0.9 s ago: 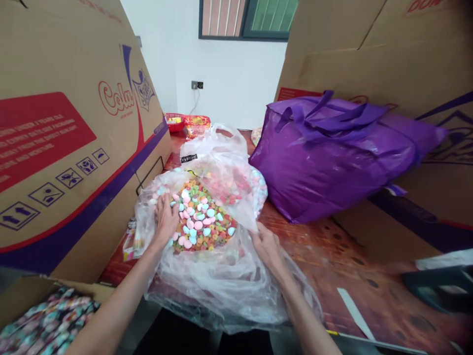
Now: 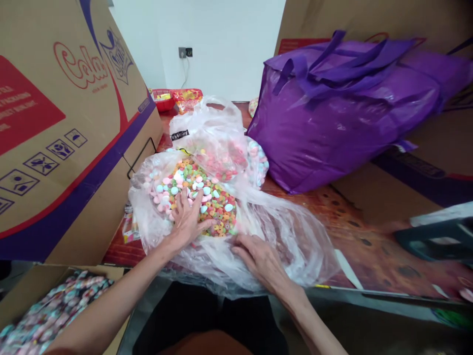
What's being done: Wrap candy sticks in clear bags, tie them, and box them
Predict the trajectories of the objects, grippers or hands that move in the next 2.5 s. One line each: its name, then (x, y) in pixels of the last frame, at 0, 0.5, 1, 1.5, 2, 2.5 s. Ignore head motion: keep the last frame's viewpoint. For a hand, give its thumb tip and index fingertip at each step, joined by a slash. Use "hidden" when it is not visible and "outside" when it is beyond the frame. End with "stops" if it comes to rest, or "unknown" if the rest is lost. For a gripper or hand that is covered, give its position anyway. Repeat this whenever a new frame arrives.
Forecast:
large clear plastic bag of mixed candies: (203, 217) (196, 215) (205, 209) (213, 214) stops
left hand: (213, 221)/(202, 191) (221, 190)/(211, 178) (187, 221)/(187, 199) (193, 232)/(195, 203) (191, 234)/(197, 204) (231, 229)/(253, 211)
right hand: (235, 246)/(235, 248) (207, 264)/(203, 251) (224, 233)/(221, 233) (283, 245)/(279, 233) (274, 246)/(271, 236) (293, 258)/(285, 249)

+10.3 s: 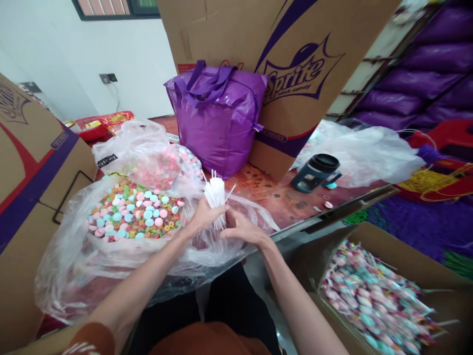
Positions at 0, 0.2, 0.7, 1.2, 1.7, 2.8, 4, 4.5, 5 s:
bundle of white sticks: (217, 202) (230, 204) (214, 203) (226, 203) (217, 201) (209, 199) stops
single white candy stick: hidden hidden hidden hidden hidden hidden (192, 216) (190, 225) (179, 228)
left hand: (232, 206)/(225, 201) (239, 209)/(233, 199) (232, 205)/(213, 173) (244, 195)/(244, 191) (232, 195)/(225, 191) (196, 255)/(201, 246) (173, 211)/(176, 216) (172, 210)/(170, 203) (167, 213)/(168, 208)
right hand: (215, 232)/(211, 209) (215, 219)/(212, 209) (205, 216)/(207, 200) (210, 202)/(209, 198) (210, 214)/(208, 208) (203, 200)/(212, 195) (199, 225)/(200, 230) (195, 232)/(192, 236) (186, 236)/(180, 234)

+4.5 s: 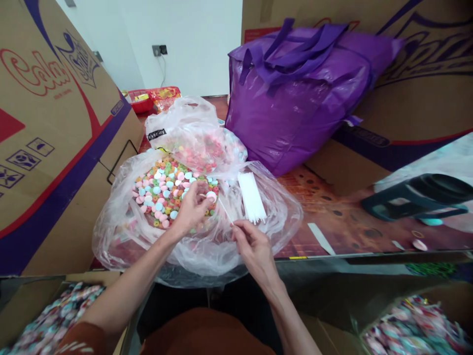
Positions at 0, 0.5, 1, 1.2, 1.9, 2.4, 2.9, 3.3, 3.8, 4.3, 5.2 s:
single white candy stick: (228, 218) (217, 218) (217, 221) (224, 220) (228, 227) (221, 226) (225, 221) (221, 219) (217, 189) (215, 188) (222, 185)
pink round candy: (211, 197) (206, 201) (213, 209) (221, 215) (227, 225) (219, 224) (223, 217) (219, 214) (214, 185) (212, 185) (221, 181)
light blue round candy: hidden hidden hidden hidden (225, 221) (218, 220) (221, 212) (218, 208) (212, 182) (210, 182) (220, 178)
left hand: (212, 197)/(210, 190) (207, 200)/(207, 194) (211, 211)/(214, 205) (220, 216)/(224, 209) (209, 216)/(215, 216) (211, 209)/(205, 206) (212, 217)/(207, 212) (215, 221)/(213, 221) (200, 211)/(202, 209) (195, 211)/(198, 212) (181, 128)/(182, 133)
right hand: (234, 228)/(229, 230) (225, 230)/(216, 225) (222, 229)/(212, 224) (227, 224)/(218, 220) (234, 233)/(226, 231) (228, 236)/(219, 230) (224, 228)/(219, 227) (215, 224)/(214, 230) (219, 193)/(216, 196) (217, 191)/(216, 190) (217, 188)/(216, 188)

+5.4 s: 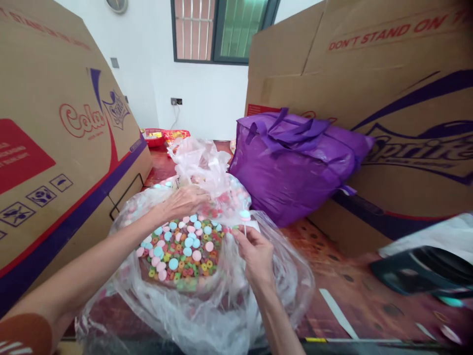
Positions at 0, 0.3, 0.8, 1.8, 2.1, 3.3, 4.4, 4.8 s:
clear plastic bag of red and pink candies: (213, 189) (208, 180) (207, 185) (211, 181) stops
single white candy stick: (245, 224) (240, 203) (248, 203) (220, 239) (221, 239) (212, 237) (210, 261) (222, 252)
pink round candy: (245, 218) (238, 196) (248, 198) (216, 234) (218, 233) (210, 233) (206, 256) (221, 249)
light blue round candy: (245, 214) (237, 189) (247, 193) (215, 231) (217, 230) (207, 229) (209, 250) (219, 245)
left hand: (203, 201)/(208, 204) (208, 220)/(210, 226) (203, 218)/(210, 212) (192, 252)/(195, 252) (185, 258)/(188, 252) (185, 267)/(195, 268) (193, 227)/(189, 224) (202, 225)/(200, 225)
right hand: (235, 230)/(234, 231) (225, 205)/(221, 206) (236, 214)/(233, 216) (221, 244)/(218, 242) (220, 245)/(218, 241) (212, 242)/(209, 245) (212, 266)/(207, 264) (224, 261)/(217, 252)

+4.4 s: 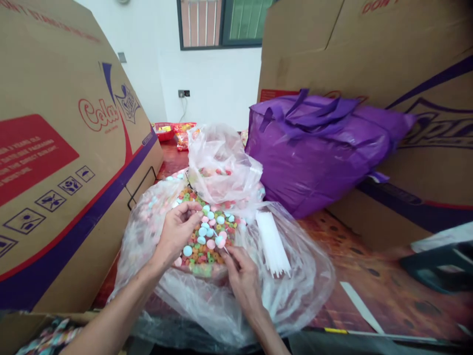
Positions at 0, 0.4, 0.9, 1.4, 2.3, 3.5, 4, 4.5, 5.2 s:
single white candy stick: (224, 248) (237, 238) (232, 249) (235, 260) (230, 279) (233, 283) (239, 279) (243, 277) (235, 273)
pink round candy: (220, 243) (236, 235) (230, 246) (234, 257) (229, 277) (233, 282) (239, 279) (243, 277) (235, 273)
light blue round candy: (222, 237) (233, 231) (228, 241) (231, 254) (225, 272) (230, 276) (237, 274) (240, 271) (232, 269)
green gummy ring: hidden hidden hidden hidden (222, 265) (227, 270) (235, 267) (239, 266) (230, 264)
pink round candy: hidden hidden hidden hidden hidden hidden hidden (225, 237) (220, 246)
left hand: (207, 212)/(203, 210) (217, 211)/(214, 211) (214, 229)/(216, 228) (218, 239)/(219, 239) (215, 257)/(216, 242) (219, 254)/(222, 248) (222, 243)/(225, 240) (224, 242)/(232, 233) (226, 251)/(223, 240)
right hand: (226, 252)/(220, 249) (239, 246)/(232, 238) (236, 259)/(228, 247) (241, 270)/(231, 261) (238, 288)/(229, 285) (237, 288)/(232, 300) (242, 286)/(237, 298) (246, 285)/(240, 295) (240, 284)/(230, 282)

